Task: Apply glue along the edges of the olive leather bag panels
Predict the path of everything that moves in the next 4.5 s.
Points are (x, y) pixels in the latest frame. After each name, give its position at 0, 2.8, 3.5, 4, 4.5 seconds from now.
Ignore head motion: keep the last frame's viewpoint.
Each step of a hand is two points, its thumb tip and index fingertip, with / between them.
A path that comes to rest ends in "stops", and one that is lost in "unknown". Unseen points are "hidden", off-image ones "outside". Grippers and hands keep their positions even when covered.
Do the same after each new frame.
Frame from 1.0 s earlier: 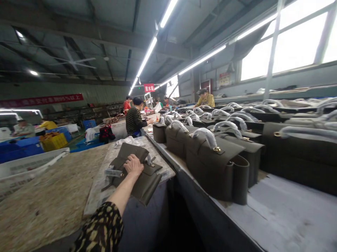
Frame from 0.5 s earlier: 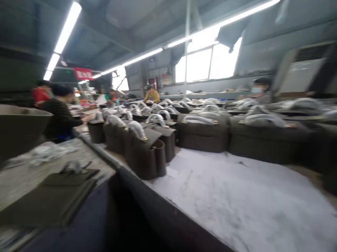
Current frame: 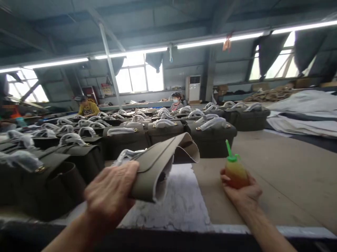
glue bottle with green nozzle: hidden (235, 174) (262, 191) (285, 221) (237, 188)

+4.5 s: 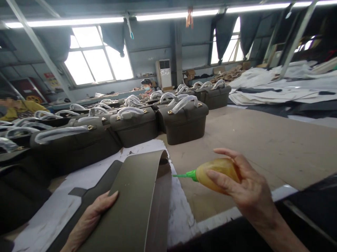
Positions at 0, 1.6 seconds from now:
glue bottle with green nozzle: (217, 175) (205, 181)
right hand: (210, 169)/(216, 154) (201, 175)/(205, 166)

